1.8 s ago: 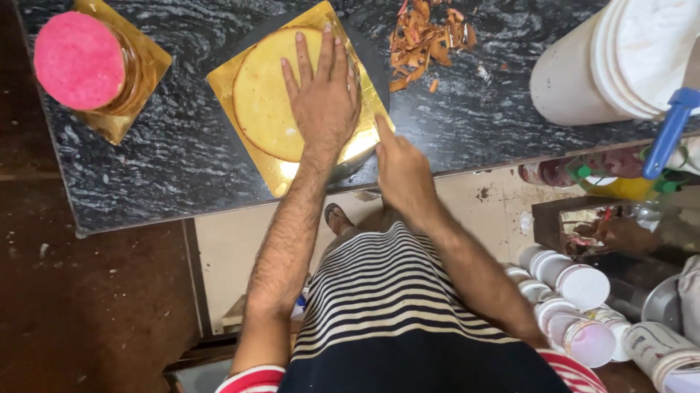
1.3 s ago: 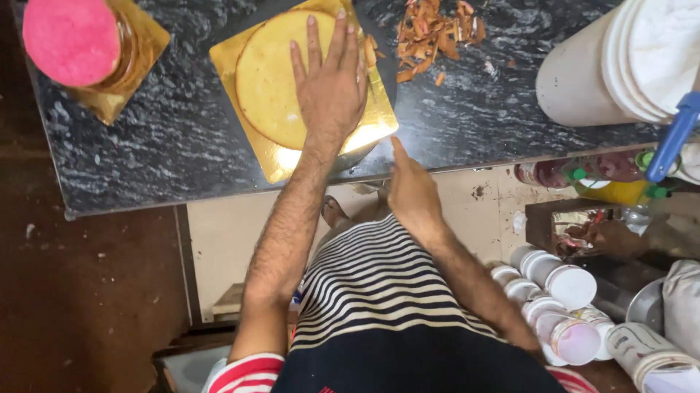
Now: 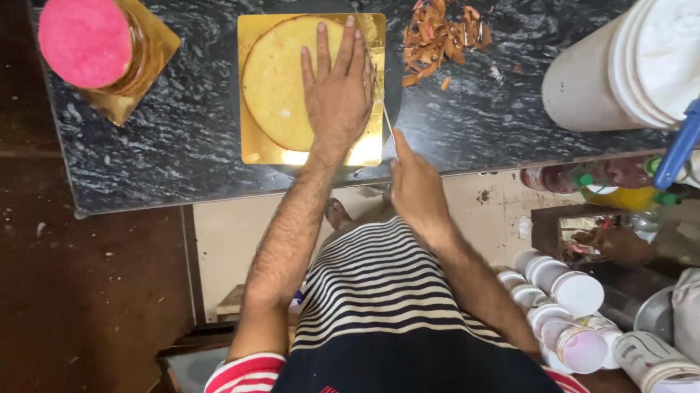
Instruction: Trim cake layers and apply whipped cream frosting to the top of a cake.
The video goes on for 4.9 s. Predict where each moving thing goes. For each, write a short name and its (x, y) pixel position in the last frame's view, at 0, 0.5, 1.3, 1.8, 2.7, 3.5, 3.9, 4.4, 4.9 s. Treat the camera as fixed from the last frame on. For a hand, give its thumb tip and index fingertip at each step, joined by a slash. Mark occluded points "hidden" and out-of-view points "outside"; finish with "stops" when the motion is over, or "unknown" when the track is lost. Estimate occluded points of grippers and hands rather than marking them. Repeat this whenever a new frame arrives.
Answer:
long knife with wooden handle: (389, 122) (430, 114) (388, 102) (389, 100) (395, 124) (387, 96) (435, 103) (389, 96) (387, 95)
right hand: (392, 160)/(396, 126) (423, 156)/(431, 122) (394, 141)/(397, 106) (391, 142)/(396, 107) (405, 162)/(409, 127) (391, 138)/(395, 106) (429, 144)/(436, 110) (392, 141)/(394, 105) (393, 129)/(396, 94)

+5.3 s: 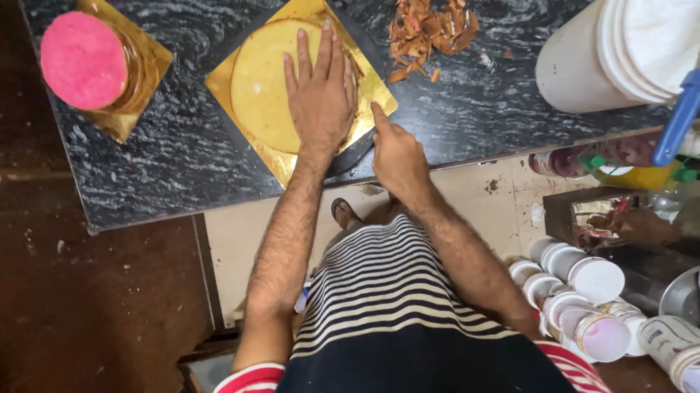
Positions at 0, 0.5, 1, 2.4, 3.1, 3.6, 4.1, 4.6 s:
long knife with wooden handle: (371, 104) (382, 135) (377, 126) (373, 99) (374, 118) (371, 97) (385, 124) (374, 119)
left hand: (348, 71)/(335, 39) (342, 68)/(328, 37) (342, 69)/(327, 35) (351, 65)/(338, 32) (348, 66)/(335, 30) (353, 65)/(341, 30) (346, 61)/(334, 26) (344, 60)/(328, 24)
right hand: (379, 144)/(378, 111) (391, 171)/(394, 135) (381, 160)/(380, 125) (380, 143)/(381, 107) (383, 157)/(382, 118) (379, 139)/(379, 102) (396, 160)/(398, 123) (384, 156)/(382, 118)

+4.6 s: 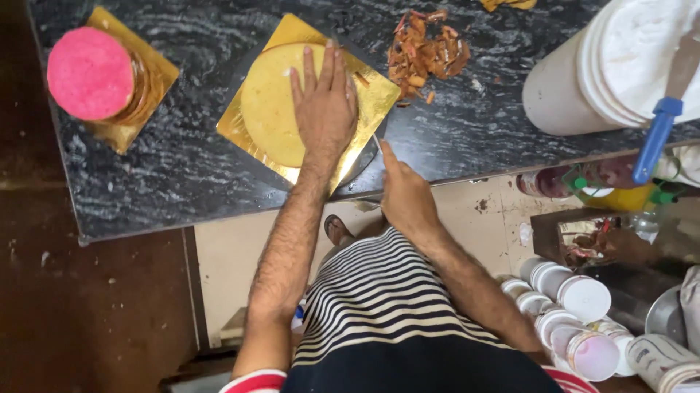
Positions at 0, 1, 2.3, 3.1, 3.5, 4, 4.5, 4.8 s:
long knife with wooden handle: (375, 136) (372, 119) (370, 119) (395, 129) (372, 114) (376, 133) (384, 145) (377, 121)
right hand: (384, 172)/(383, 136) (382, 161)/(380, 121) (382, 159)/(378, 121) (401, 172)/(403, 135) (385, 160)/(381, 117) (390, 173)/(385, 133) (396, 184)/(395, 147) (390, 164)/(387, 126)

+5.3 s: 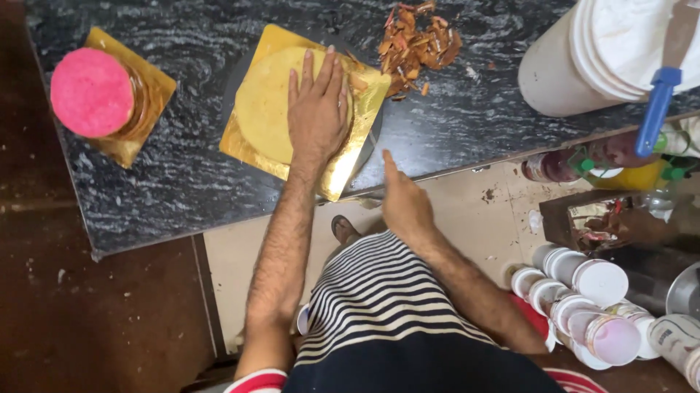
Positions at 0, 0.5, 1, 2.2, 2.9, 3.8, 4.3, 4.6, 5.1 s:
round yellow sponge cake: (292, 106) (297, 108) (295, 113) (301, 115) (298, 118) (298, 115) (295, 123) (287, 118) (297, 101)
square gold cake board: (304, 112) (307, 115) (305, 120) (309, 122) (306, 122) (304, 119) (301, 132) (294, 125) (303, 105)
dark round cake turntable: (303, 116) (307, 118) (305, 122) (309, 124) (307, 123) (307, 120) (302, 132) (294, 130) (300, 110)
long knife with wooden handle: (378, 148) (373, 132) (364, 120) (374, 131) (411, 116) (369, 128) (408, 105) (366, 130) (376, 157)
left hand: (342, 89)/(335, 60) (345, 91)/(333, 60) (346, 95)/(336, 65) (348, 99)/(339, 68) (368, 124)/(337, 82) (345, 96)/(336, 65) (263, 118)/(240, 97) (222, 151)/(214, 143) (354, 221)/(332, 192)
right hand: (392, 182)/(389, 145) (385, 174)/(380, 133) (376, 159)/(372, 120) (384, 170)/(378, 132) (423, 150)/(424, 120) (381, 167)/(377, 136) (430, 135)/(433, 107) (397, 156)/(398, 136) (404, 185)/(404, 158)

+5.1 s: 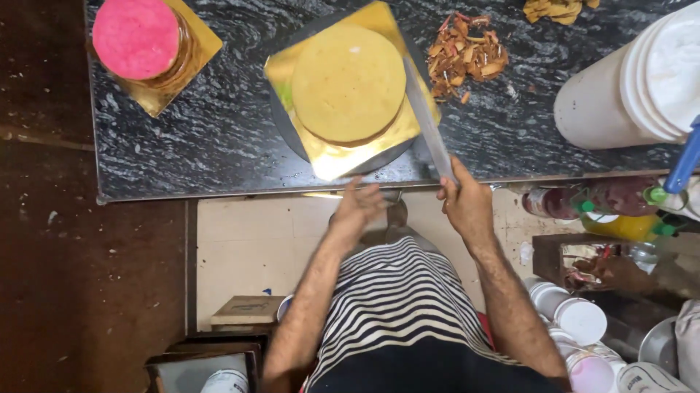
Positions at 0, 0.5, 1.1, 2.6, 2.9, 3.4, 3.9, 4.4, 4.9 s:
round yellow sponge cake: (348, 85) (349, 93) (336, 85) (323, 91) (318, 84) (319, 86) (322, 79) (319, 83) (339, 73)
square gold cake board: (352, 91) (348, 99) (337, 87) (328, 100) (317, 94) (320, 93) (322, 88) (322, 92) (341, 83)
dark round cake turntable: (349, 95) (349, 103) (340, 98) (329, 103) (321, 96) (325, 96) (326, 91) (326, 94) (346, 90)
long knife with wooden handle: (433, 140) (493, 159) (495, 79) (497, 92) stops
left hand: (384, 208)/(363, 179) (321, 179)/(302, 157) (285, 145)/(269, 140) (282, 82)/(247, 78) (284, 85)/(246, 80) (271, 84)/(234, 79) (272, 87)/(241, 83) (306, 72)/(255, 55) (385, 62)/(360, 21)
right hand: (443, 178)/(447, 153) (491, 189)/(487, 174) (470, 109)/(468, 77) (339, 63)/(356, 25) (342, 43)/(364, 8) (341, 62)/(355, 22) (331, 47)/(352, 6) (343, 36)/(345, 2) outside

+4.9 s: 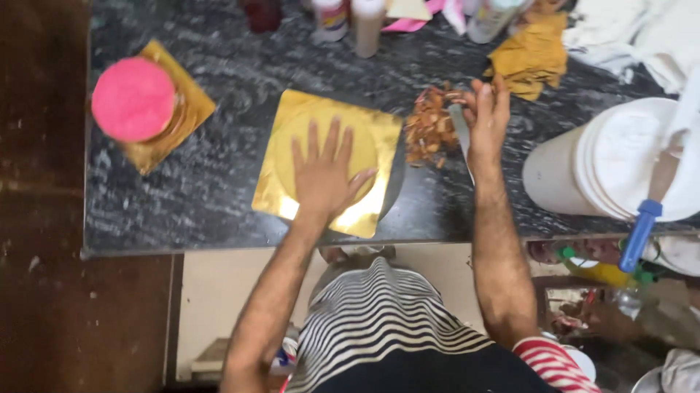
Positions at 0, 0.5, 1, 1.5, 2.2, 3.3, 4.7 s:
yellow cloth: (530, 55) (560, 35) (457, 265) (482, 318) (541, 299) (561, 350) (543, 375)
left hand: (374, 170)/(348, 127) (413, 242)/(397, 202) (428, 265)/(435, 234) (487, 341)/(482, 320) (551, 373)/(546, 338) (527, 366)/(599, 390) outside
right hand: (489, 86)/(500, 70) (580, 23)/(600, 20) (498, 309)/(505, 264) outside/(484, 383) (523, 316)/(508, 301) (597, 375)/(569, 342) outside/(531, 384)

